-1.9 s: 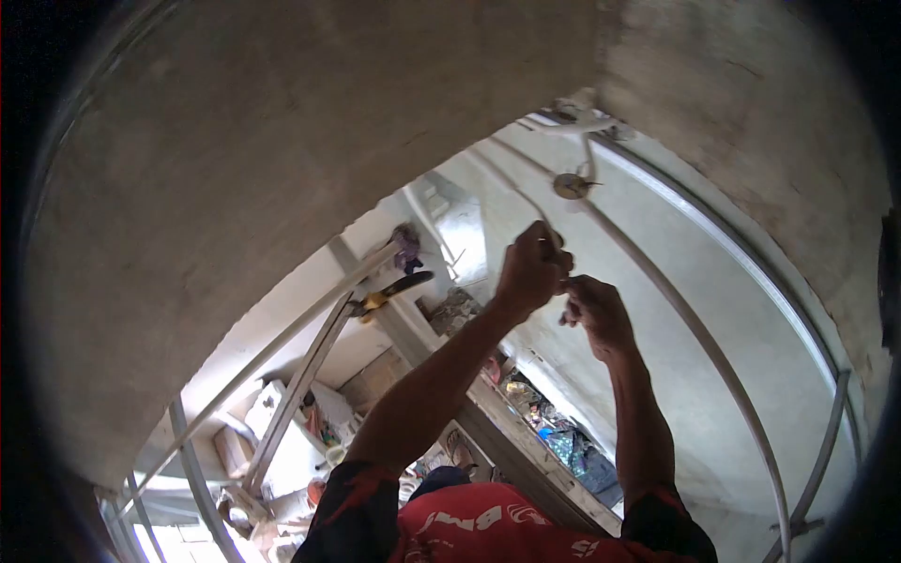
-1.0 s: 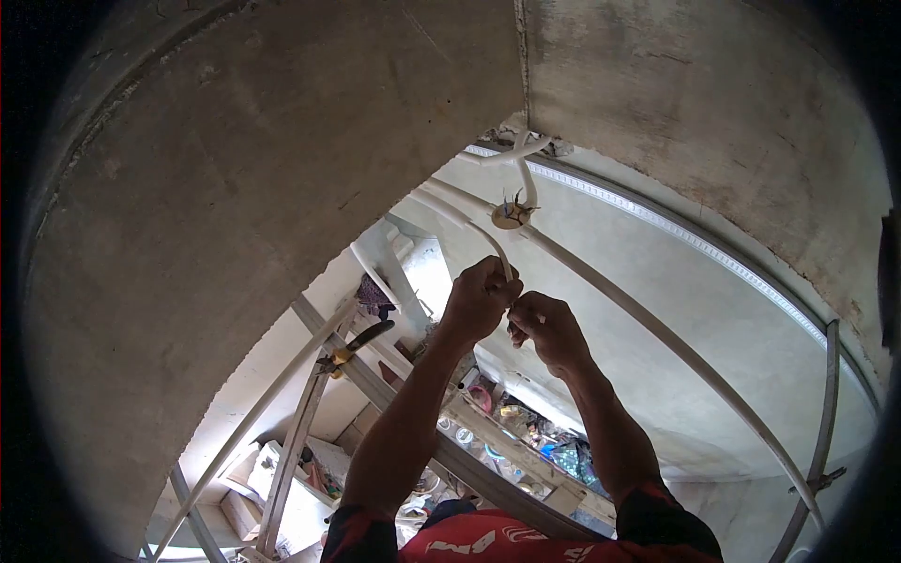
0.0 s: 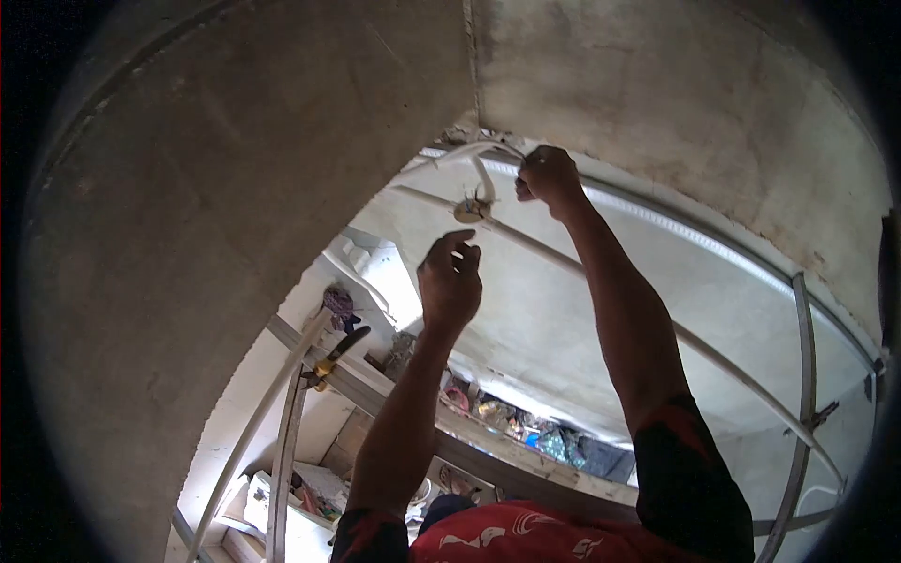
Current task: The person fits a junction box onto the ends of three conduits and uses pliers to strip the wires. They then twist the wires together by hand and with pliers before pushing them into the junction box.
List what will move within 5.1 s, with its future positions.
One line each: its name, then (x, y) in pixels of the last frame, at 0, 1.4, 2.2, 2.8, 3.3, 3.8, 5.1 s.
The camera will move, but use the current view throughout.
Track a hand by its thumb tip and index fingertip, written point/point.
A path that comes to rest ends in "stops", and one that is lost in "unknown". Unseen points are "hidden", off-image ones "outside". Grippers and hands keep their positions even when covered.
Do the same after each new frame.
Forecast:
round white junction box with wires: (472, 211) (475, 212) (474, 216) (472, 214) hidden hidden (453, 226)
thin white electrical cable: (479, 145) (461, 168) (458, 173) (450, 175) hidden hidden (449, 175)
left hand: (473, 247)/(472, 234) (490, 239)/(472, 201) (484, 240)/(468, 208) (486, 240)/(474, 211) unknown
right hand: (521, 170)/(520, 173) (495, 195)/(496, 182) (490, 194)/(486, 185) (489, 197)/(482, 189) unknown

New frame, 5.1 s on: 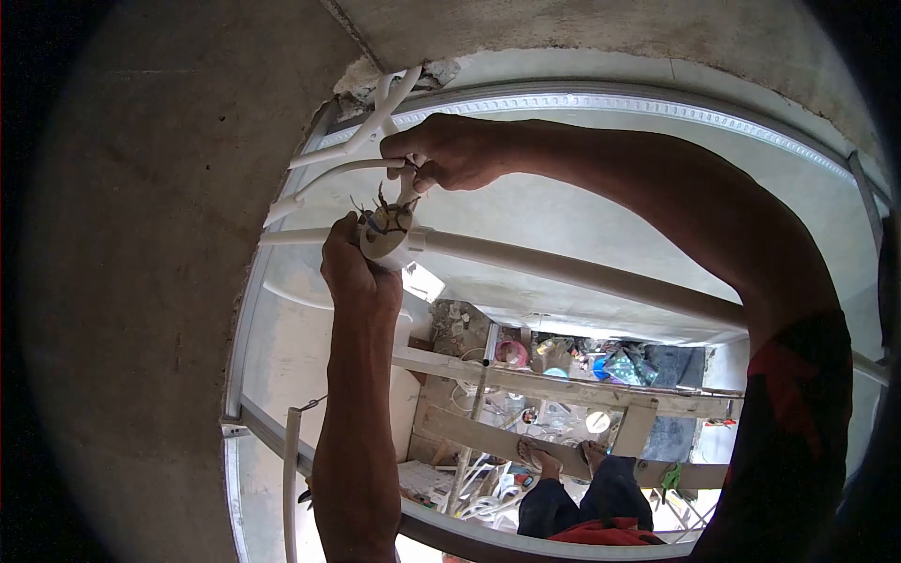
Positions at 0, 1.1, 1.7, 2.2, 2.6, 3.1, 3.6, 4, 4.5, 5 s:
thin white electrical cable: (348, 167) (347, 157) (349, 163) (351, 168) (355, 167) (353, 161) (349, 180) (352, 167) (346, 159) (357, 127)
left hand: (348, 209)/(360, 202) (353, 213)/(377, 199) (355, 211)/(375, 197) (360, 211)/(378, 201) (360, 208)/(381, 197) (358, 210)/(378, 199) (360, 213)/(382, 198) (361, 215)/(388, 195) (359, 217)/(400, 176) (357, 216)/(398, 175)
right hand: (415, 176)/(397, 170) (414, 187)/(399, 164) (419, 185)/(405, 165) (420, 190)/(407, 166) (416, 190)/(408, 162) (418, 187)/(402, 165) (413, 174)/(402, 172) (412, 154)/(397, 157) (410, 159)/(395, 152) (405, 149)/(401, 152)

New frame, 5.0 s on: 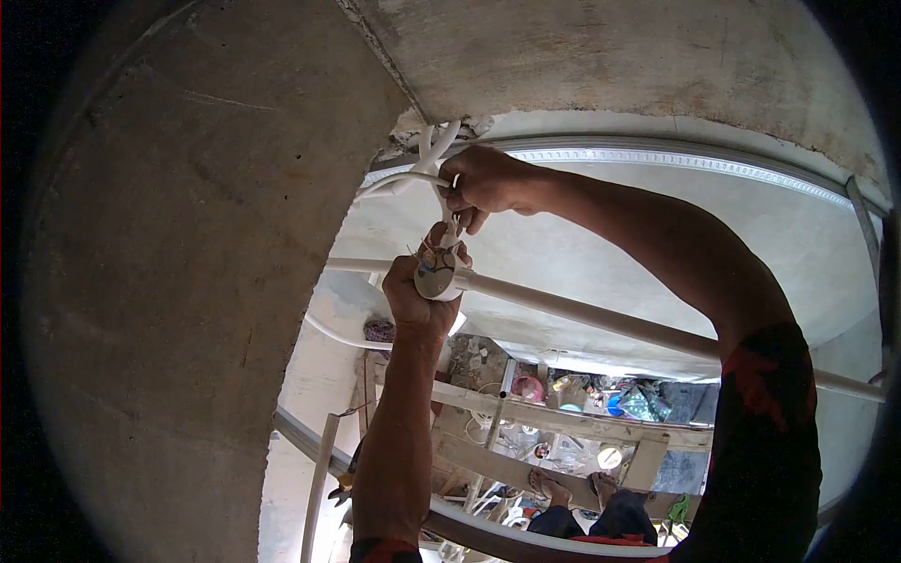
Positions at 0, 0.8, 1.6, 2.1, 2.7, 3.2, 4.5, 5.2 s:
thin white electrical cable: (412, 176) (407, 194) (405, 199) (404, 198) (406, 201) (405, 204) stops
left hand: (409, 252)/(444, 219) (411, 252)/(442, 221) (416, 252)/(443, 222) (417, 249)/(442, 226) (418, 243)/(438, 234) (448, 261)/(412, 257) (447, 261)/(437, 257) (450, 262)/(435, 256)
right hand: (452, 198)/(448, 200) (451, 231)/(452, 227) (446, 209)/(447, 207) (443, 211)/(445, 210) (447, 215)/(448, 211) (446, 214)/(448, 210) (450, 217)/(448, 211) (450, 223)/(453, 218)

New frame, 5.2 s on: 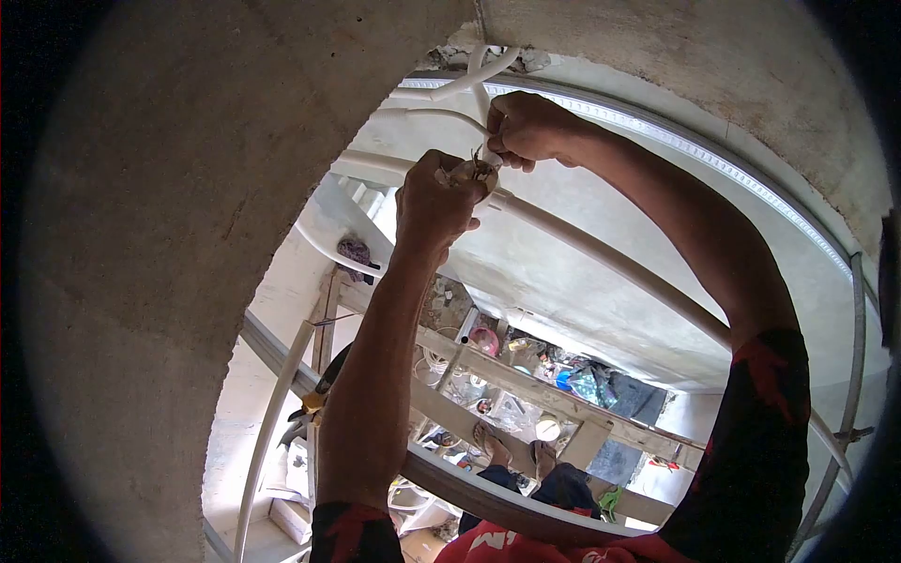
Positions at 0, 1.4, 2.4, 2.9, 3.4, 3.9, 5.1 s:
thin white electrical cable: (452, 114) (464, 95) (474, 94) (474, 98) (472, 101) (487, 94) (477, 111)
right hand: (493, 141)/(496, 137) (486, 119)/(494, 127) (492, 121)/(498, 130) (494, 126)/(500, 132) (493, 129)/(493, 130) (494, 135)/(491, 124) (495, 157)/(474, 139)

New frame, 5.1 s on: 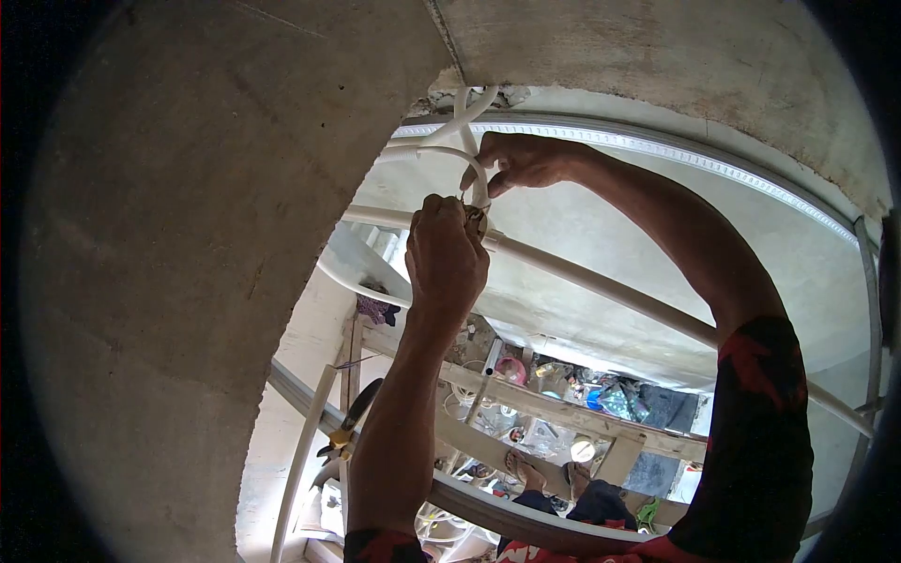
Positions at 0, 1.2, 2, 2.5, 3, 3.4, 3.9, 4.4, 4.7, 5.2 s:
thin white electrical cable: (463, 156) (471, 144) (466, 147) (461, 145) (458, 146) (466, 142) (461, 144) (457, 154) (456, 154) (440, 165)
left hand: (467, 218)/(461, 218) (461, 210)/(451, 218) (472, 209)/(457, 216) (465, 223)/(460, 216) (469, 218)/(461, 221) (460, 217)/(454, 210) (472, 212)/(466, 213) (451, 205)/(444, 207) (472, 218)/(456, 215) (468, 255)/(474, 239)
right hand: (486, 198)/(464, 183) (483, 171)/(482, 175) (478, 174)/(483, 181) (474, 173)/(484, 178) (472, 174)/(479, 170) (477, 173)/(482, 174) (472, 173)/(478, 173) (476, 182)/(480, 184) (477, 183)/(481, 184) (451, 166)/(469, 168)

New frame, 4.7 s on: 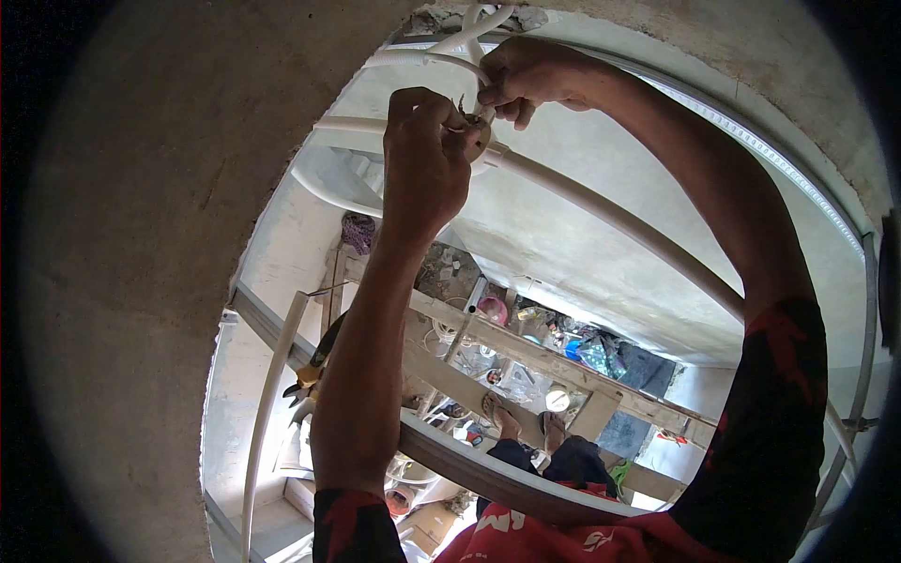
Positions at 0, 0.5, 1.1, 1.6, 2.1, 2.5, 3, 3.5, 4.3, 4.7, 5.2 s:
thin white electrical cable: (462, 63) (442, 73) (450, 71) (463, 64) stops
left hand: (475, 128)/(457, 122) (466, 170)/(475, 152) (459, 167)/(448, 127) (475, 145)/(464, 127) (475, 137)/(471, 130) (470, 125)/(470, 125) (479, 105)/(467, 121) (461, 119)/(462, 118) (453, 133)/(459, 124) (401, 102)/(409, 93) (397, 111)/(406, 107)
right hand: (484, 94)/(488, 96) (455, 73)/(475, 78) (468, 90)/(489, 89) (481, 83)/(493, 93) (480, 87)/(498, 82) (482, 85)/(496, 86) (480, 79)/(491, 89) (480, 56)/(484, 53) (508, 128)/(498, 121) (596, 223)/(568, 186) (662, 456)/(672, 426)

